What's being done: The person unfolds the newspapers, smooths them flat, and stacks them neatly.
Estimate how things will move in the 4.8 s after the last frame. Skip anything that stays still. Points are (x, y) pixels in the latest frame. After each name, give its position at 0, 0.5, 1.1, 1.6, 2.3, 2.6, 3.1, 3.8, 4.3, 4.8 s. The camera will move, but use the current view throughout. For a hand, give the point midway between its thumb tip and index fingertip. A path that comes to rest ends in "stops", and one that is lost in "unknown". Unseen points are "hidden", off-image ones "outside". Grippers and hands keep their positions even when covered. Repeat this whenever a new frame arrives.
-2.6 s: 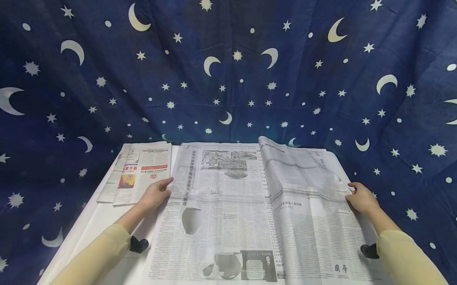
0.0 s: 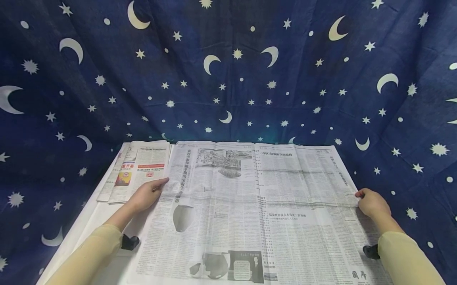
left hand: (165, 184) (167, 187) (186, 179) (233, 201) unknown
right hand: (366, 201) (366, 200) (334, 186) (269, 189) unknown

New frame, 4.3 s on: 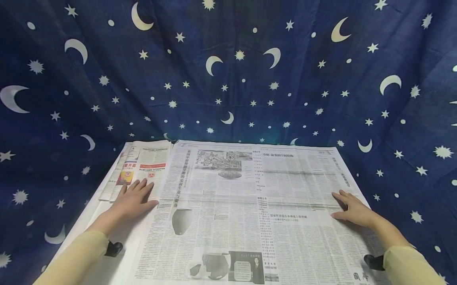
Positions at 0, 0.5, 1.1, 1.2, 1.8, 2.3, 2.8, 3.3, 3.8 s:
newspaper with red and orange print: (144, 169) (144, 169) (144, 170) (144, 170) (145, 169) (136, 144) (174, 145) (212, 158) (247, 168)
left hand: (155, 193) (133, 187) (116, 186) (115, 187) (111, 183) (99, 158) (144, 161) (189, 178) (224, 194)
right hand: (335, 206) (312, 195) (222, 195) (215, 195) (182, 190) (181, 189) (197, 165) (231, 166) (264, 176)

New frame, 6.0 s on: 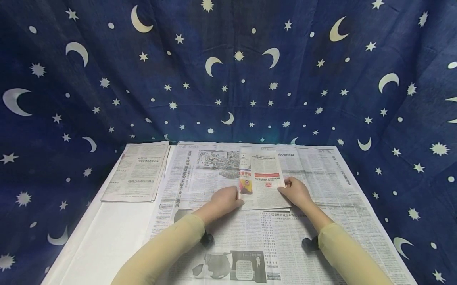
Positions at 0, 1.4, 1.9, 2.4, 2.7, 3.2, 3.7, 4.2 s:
newspaper with red and orange print: (262, 179) (263, 178) (262, 176) (260, 177) (261, 177) (258, 176) (248, 167) (247, 169)
left hand: (241, 203) (255, 204) (257, 206) (251, 199) (252, 199) (242, 185) (207, 172) (202, 186)
right hand: (284, 187) (289, 179) (274, 177) (279, 181) (289, 180) (284, 186) (290, 181) (292, 177)

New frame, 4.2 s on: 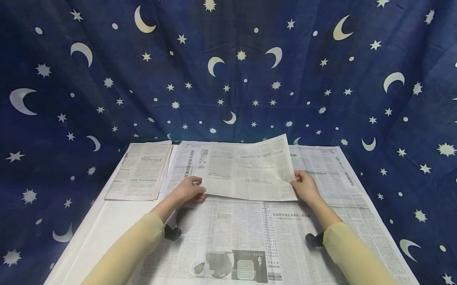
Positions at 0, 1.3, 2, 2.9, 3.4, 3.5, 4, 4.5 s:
newspaper with red and orange print: (249, 169) (248, 169) (249, 169) (249, 162) (249, 160) (252, 160) (253, 162) (255, 159)
right hand: (295, 177) (293, 176) (294, 179) (294, 188) (293, 187) (293, 187) (296, 196) (293, 187)

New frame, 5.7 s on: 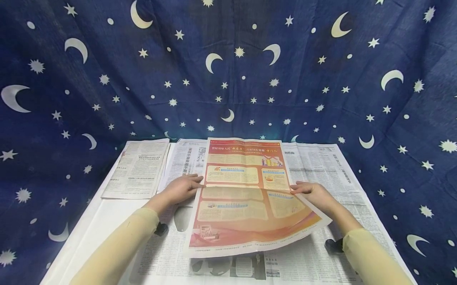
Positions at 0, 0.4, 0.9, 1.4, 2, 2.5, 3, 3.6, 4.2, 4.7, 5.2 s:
newspaper with red and orange print: (250, 192) (248, 195) (248, 196) (246, 199) (246, 199) (246, 199) (246, 199) (246, 199) (246, 199) (246, 199) (245, 205)
left hand: (205, 190) (203, 190) (203, 190) (206, 194) (212, 188) (231, 184) (225, 187) (203, 190) (203, 190) (203, 183) (205, 181)
right hand: (294, 194) (295, 199) (295, 199) (295, 198) (281, 187) (250, 186) (254, 187) (256, 188) (223, 184) stops

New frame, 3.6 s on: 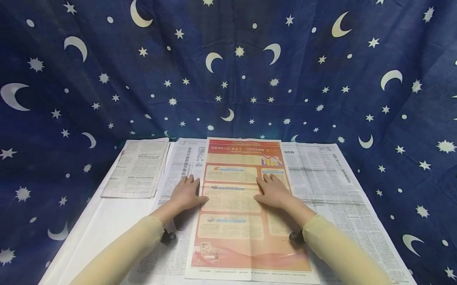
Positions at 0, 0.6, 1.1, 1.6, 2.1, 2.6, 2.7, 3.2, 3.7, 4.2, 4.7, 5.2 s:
newspaper with red and orange print: (246, 197) (246, 197) (246, 197) (245, 205) (245, 205) (245, 205) (245, 205) (245, 207) (252, 197) (251, 197) (237, 204) (237, 202)
left hand: (203, 190) (203, 189) (203, 182) (205, 181) (205, 181) (206, 180) (206, 180) (204, 177) (208, 177) (205, 179) (204, 181) (197, 179)
right hand: (256, 187) (222, 183) (219, 183) (219, 183) (219, 183) (219, 183) (218, 183) (213, 184) (215, 185) (218, 181) (225, 173) (251, 156)

